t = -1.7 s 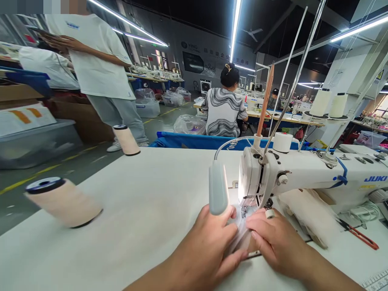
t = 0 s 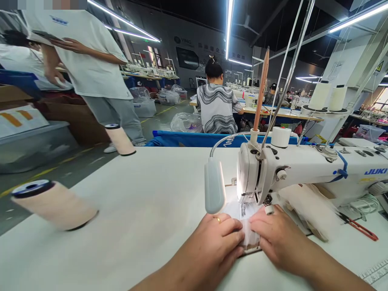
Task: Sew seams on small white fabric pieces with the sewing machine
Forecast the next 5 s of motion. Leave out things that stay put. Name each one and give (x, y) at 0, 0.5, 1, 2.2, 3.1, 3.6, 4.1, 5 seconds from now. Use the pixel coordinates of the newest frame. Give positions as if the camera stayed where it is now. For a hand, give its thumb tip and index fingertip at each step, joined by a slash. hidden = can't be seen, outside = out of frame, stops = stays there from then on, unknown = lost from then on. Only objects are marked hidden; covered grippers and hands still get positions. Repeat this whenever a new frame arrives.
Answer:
small sheer white fabric piece: (247, 230) (244, 225) (243, 216) (230, 240) (237, 233) (238, 234) (239, 234) (243, 234)
left hand: (236, 243)/(245, 246) (234, 240)/(237, 256) (232, 224)/(240, 234) (217, 237)/(216, 244) (242, 233)/(229, 247) (245, 235)/(235, 254) (243, 235)/(224, 254) (234, 229)/(239, 233)
right hand: (263, 235)/(250, 237) (259, 242)/(249, 250) (262, 230)/(252, 234) (239, 269)/(227, 265) (243, 245)/(242, 231) (243, 239)/(243, 232) (248, 234)/(249, 242) (250, 229)/(249, 232)

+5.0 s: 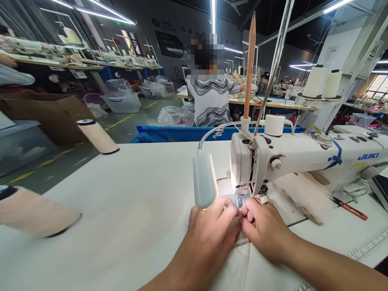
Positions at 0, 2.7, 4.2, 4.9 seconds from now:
small sheer white fabric piece: (240, 225) (239, 204) (242, 220) (239, 216)
right hand: (247, 219)/(246, 222) (241, 207)/(242, 212) (257, 224)/(253, 233) (256, 217)/(246, 220)

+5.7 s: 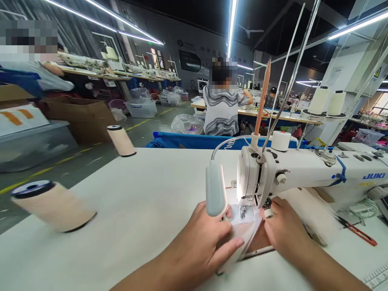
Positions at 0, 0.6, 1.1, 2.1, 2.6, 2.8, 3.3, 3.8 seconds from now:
small sheer white fabric piece: (244, 231) (246, 233) (246, 232) (247, 230) (245, 222) (244, 219) (241, 217) (234, 216)
left hand: (238, 236)/(221, 249) (239, 252)/(241, 252) (236, 245)/(237, 253) (238, 244)/(244, 250) (234, 230)/(243, 234) (234, 229)/(242, 233) (233, 217)/(236, 219) unknown
right hand: (265, 224)/(257, 228) (260, 237)/(254, 245) (260, 242)/(257, 250) (264, 239)/(259, 246) (264, 232)/(254, 235) (263, 234)/(254, 240) (262, 230)/(247, 228) (262, 230)/(246, 228)

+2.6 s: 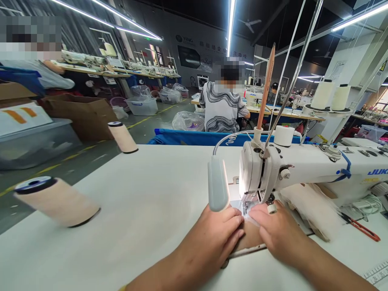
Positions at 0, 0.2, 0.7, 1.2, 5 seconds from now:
small sheer white fabric piece: (247, 217) (247, 214) (243, 212) (236, 211) hidden
left hand: (237, 225)/(245, 229) (236, 223)/(245, 227) (235, 212)/(238, 214) unknown
right hand: (267, 227)/(256, 230) (265, 229)/(257, 234) (264, 225)/(249, 223) (265, 224)/(249, 222) (283, 247)/(276, 248)

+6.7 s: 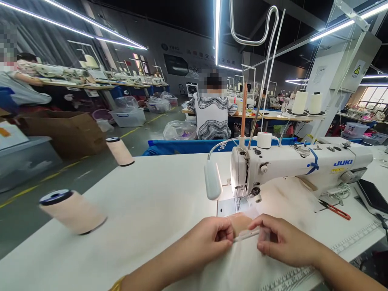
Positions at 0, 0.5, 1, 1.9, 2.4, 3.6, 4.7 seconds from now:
small sheer white fabric piece: (246, 241) (244, 235) (234, 236) (236, 234) (237, 233) (241, 240) (243, 225)
left hand: (233, 246)/(228, 247) (234, 241)/(232, 243) (233, 231)/(229, 231) (236, 225)/(230, 236) (239, 226)/(236, 232) (248, 237)/(235, 258) (232, 229)/(240, 224)
right hand: (259, 252)/(247, 235) (247, 242)/(251, 232) (234, 241)/(233, 230) (237, 228)/(239, 229) (239, 225)/(240, 229) (242, 241)/(248, 241) (252, 218)/(243, 221)

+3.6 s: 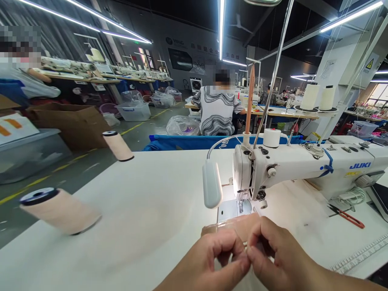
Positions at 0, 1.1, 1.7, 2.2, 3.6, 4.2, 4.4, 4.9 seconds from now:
small sheer white fabric piece: (244, 249) (246, 228) (246, 227) (244, 220) (243, 227) (243, 229) (243, 226) (243, 224)
left hand: (253, 248)/(238, 269) (234, 232)/(243, 227) (235, 248)/(243, 227) (230, 224)/(232, 230) (235, 223)/(236, 234) (229, 236)/(240, 247) (229, 233)/(242, 240) (229, 230)/(241, 237)
right hand: (245, 250)/(252, 251) (256, 221)/(246, 224) (255, 220)/(250, 224) (253, 216)/(252, 226) (239, 253)/(246, 230) (256, 242)/(250, 247) (257, 236)/(249, 241) (257, 233)/(250, 237)

